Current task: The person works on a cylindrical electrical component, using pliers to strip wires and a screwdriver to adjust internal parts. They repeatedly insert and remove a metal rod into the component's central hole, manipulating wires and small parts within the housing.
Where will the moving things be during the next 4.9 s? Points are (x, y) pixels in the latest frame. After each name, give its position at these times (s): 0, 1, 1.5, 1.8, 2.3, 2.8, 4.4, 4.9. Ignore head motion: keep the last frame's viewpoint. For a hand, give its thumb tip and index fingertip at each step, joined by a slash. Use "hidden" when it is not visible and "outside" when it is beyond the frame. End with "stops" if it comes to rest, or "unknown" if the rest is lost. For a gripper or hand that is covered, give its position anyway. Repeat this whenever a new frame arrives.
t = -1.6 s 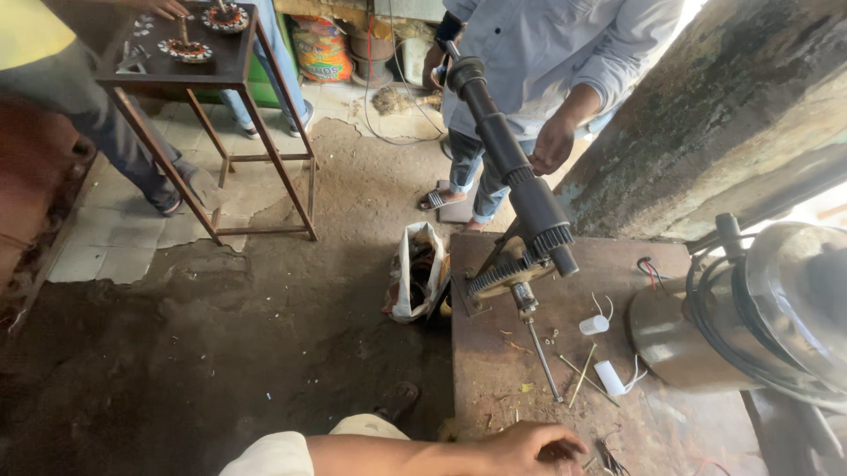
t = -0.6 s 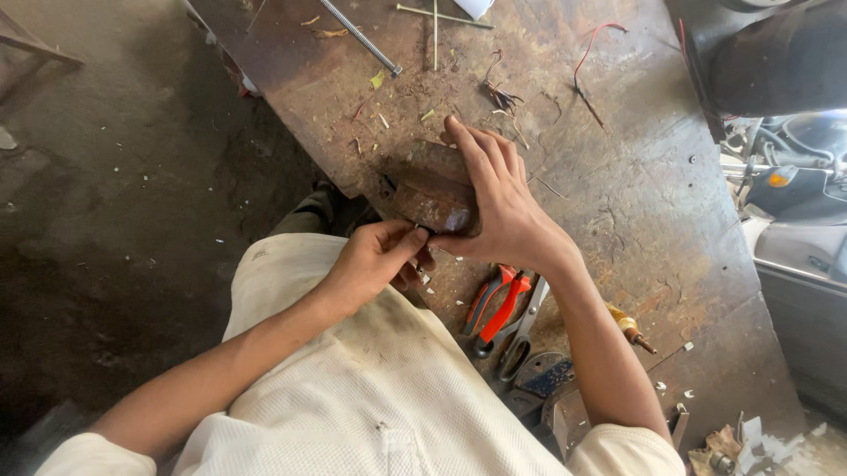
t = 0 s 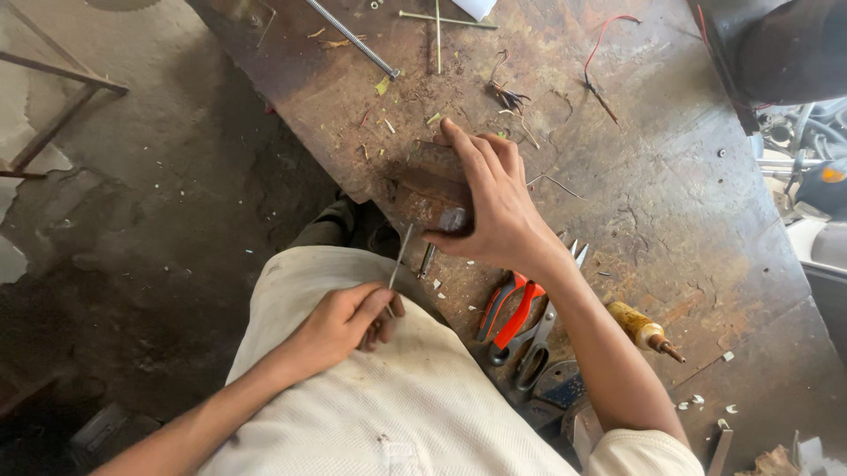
rusty cylindrical motor with wires: (431, 189) (436, 190) (436, 201) (433, 188) (439, 178) (433, 176) (363, 213) (341, 219)
long thin metal bolt: (398, 262) (347, 226) (449, 177) (422, 174) (431, 167) (438, 165) hidden hidden
long thin metal bolt: hidden (481, 146) (484, 154) (456, 247) (458, 238) (433, 291) hidden hidden
left hand: (385, 290)/(392, 313) (369, 275)/(350, 221) (404, 243)/(441, 149) (396, 234)/(429, 130) (401, 221)/(433, 117) (399, 220)/(428, 109) unknown
right hand: (433, 238)/(449, 118) (478, 241)/(514, 118) (516, 151)/(494, 131) (514, 144)/(482, 141) (465, 243)/(475, 234) (421, 319)/(424, 313) (386, 151)/(387, 124) (355, 166)/(352, 145)

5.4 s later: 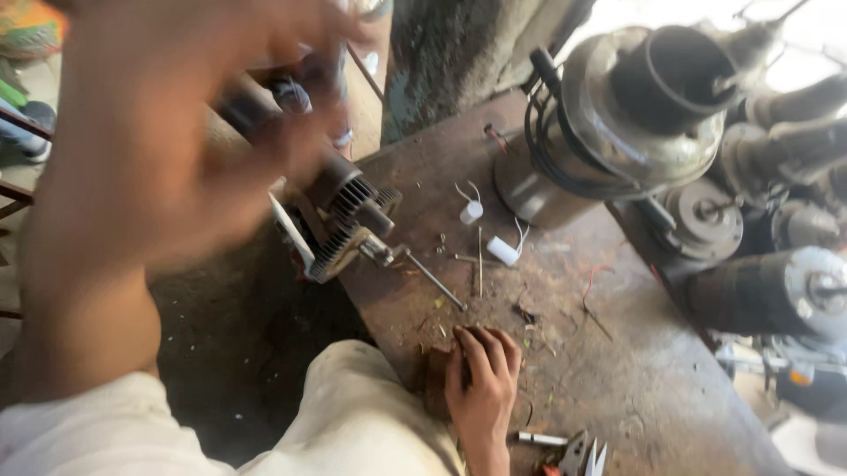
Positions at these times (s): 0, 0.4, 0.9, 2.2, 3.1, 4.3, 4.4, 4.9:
rusty cylindrical motor with wires: (442, 379) (463, 348) (461, 362) (494, 367) (498, 375) (479, 373) (470, 373) (465, 367)
left hand: (363, 308)/(391, 265) (431, 412)/(447, 310) (437, 399)/(454, 319) (467, 418)/(478, 326) (473, 423)/(481, 333) (448, 414)/(469, 331) (443, 417)/(463, 332) (434, 415)/(457, 329)
right hand: (458, 347)/(460, 327) (521, 401)/(524, 388) (451, 415)/(459, 407) (476, 414)/(489, 401) (490, 400)/(502, 389) (557, 382)/(554, 371) (547, 326)/(542, 317) (545, 251)/(545, 249)

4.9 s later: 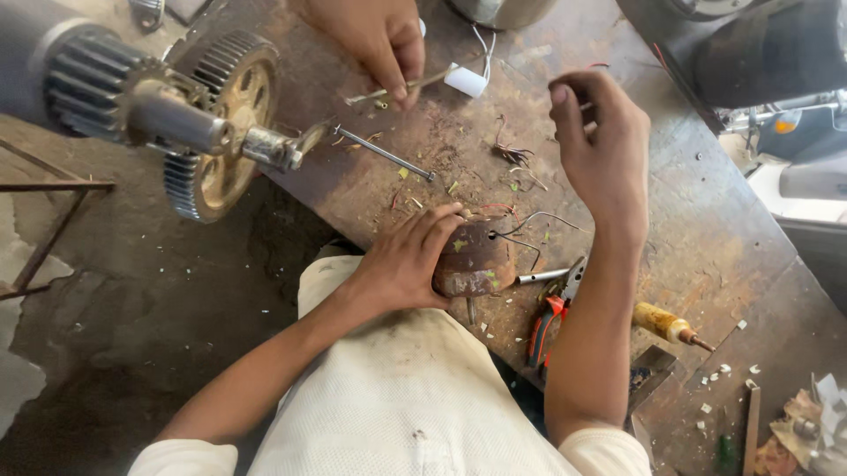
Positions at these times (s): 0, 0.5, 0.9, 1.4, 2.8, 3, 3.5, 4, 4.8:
rusty cylindrical motor with wires: (474, 255) (473, 249) (467, 242) (470, 246) (480, 253) (470, 252) (464, 247) (479, 245) (485, 232)
left hand: (452, 309)/(456, 218) (454, 297)/(454, 212) (463, 295)/(460, 212) (466, 301)/(468, 216) (482, 304)/(477, 223) (469, 300)/(472, 221) (472, 297)/(476, 215) (473, 296)/(488, 211) (487, 303)/(503, 199)
right hand: (550, 93)/(549, 90) (557, 255)/(550, 253) (470, 287)/(466, 284) (473, 292)/(469, 291) (483, 291)/(476, 294) (482, 291)/(473, 298) (471, 291)/(473, 287) (475, 291)/(479, 286) (484, 298)/(501, 280)

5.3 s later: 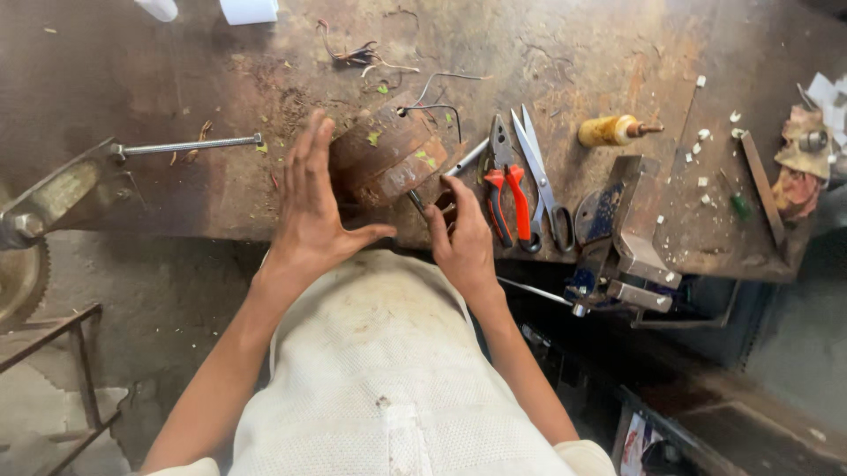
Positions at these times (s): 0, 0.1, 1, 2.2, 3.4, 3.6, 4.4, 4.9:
orange-handled pliers: (506, 178) (506, 178) (506, 178) (506, 178) (506, 178) (506, 178) (506, 178) (518, 219)
flat rusty metal file: (764, 189) (764, 189) (764, 189) (814, 264) (755, 347) hidden hidden hidden
green-handled screwdriver: (736, 198) (736, 198) (736, 198) (736, 198) (736, 198) (791, 247) hidden hidden
left hand: (397, 237)/(326, 124) (391, 239)/(320, 129) (454, 379)/(469, 376) (641, 392)/(652, 381) (800, 334)/(822, 317) (810, 286)/(831, 274) (770, 367)/(768, 357) (595, 295)/(580, 273)
right hand: (429, 209)/(447, 178) (440, 207)/(456, 179) (576, 291)/(553, 278) (794, 302)/(811, 294) (715, 351)/(706, 346) (720, 330)/(727, 313) (807, 353)/(811, 346) (623, 250)/(635, 219)

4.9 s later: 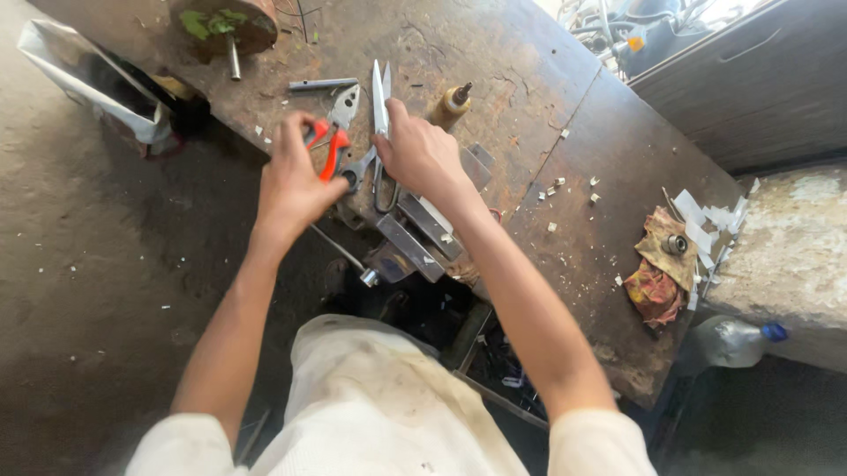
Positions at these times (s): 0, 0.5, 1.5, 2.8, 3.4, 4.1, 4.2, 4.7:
orange-handled pliers: (331, 130) (432, 341) (523, 403) (575, 334) (546, 323) (544, 326) (544, 329) (688, 363)
black-handled scissors: (379, 143) (376, 112) (551, 418) hidden hidden hidden hidden hidden
small metal socket tube: (322, 85) (322, 85) hidden (358, 121) (458, 275) (479, 306) (478, 308) (420, 295)
left hand: (342, 173)/(307, 111) (386, 385)/(414, 322) (530, 439)/(561, 394) (377, 130)/(381, 113) (531, 301)/(549, 265) (553, 339)/(549, 297) (547, 341)/(544, 301) (509, 320)/(490, 288)
right hand: (380, 135)/(396, 106) (368, 106)/(379, 77) (580, 430)/(584, 425) (570, 345)/(579, 339) (598, 335)/(621, 333) (603, 338)/(632, 335) (600, 343)/(636, 342) (663, 365)/(683, 361)

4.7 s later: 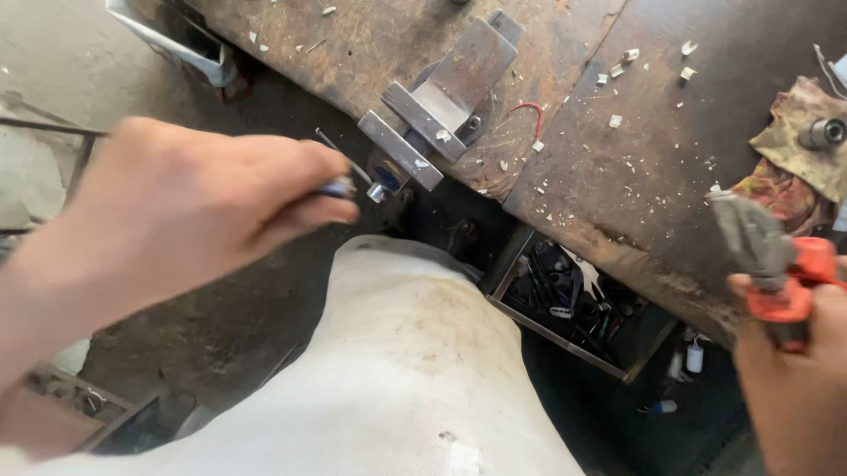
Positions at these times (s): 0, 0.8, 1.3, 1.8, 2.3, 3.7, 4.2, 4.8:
orange-handled pliers: (781, 271) (545, 257) (540, 254) (556, 253) (584, 296) (504, 353) (506, 349) (485, 340)
small metal socket tube: (332, 189) (406, 238) (417, 229) (409, 241) (415, 263) (425, 280) (394, 264) (398, 267)
left hand: (361, 206)/(336, 165) (420, 265)/(375, 238) (430, 253)/(377, 232) (429, 248)/(364, 235) (437, 313)/(396, 257) (407, 260)/(369, 243) (431, 289)/(377, 252) (397, 296)/(353, 245)
right hand: (703, 271)/(739, 265) (582, 249)/(612, 255) (579, 245)/(620, 271) (595, 257)/(636, 271) (578, 328)/(586, 301) (513, 396)/(488, 390) (493, 385)/(478, 368) (490, 383)/(467, 369)

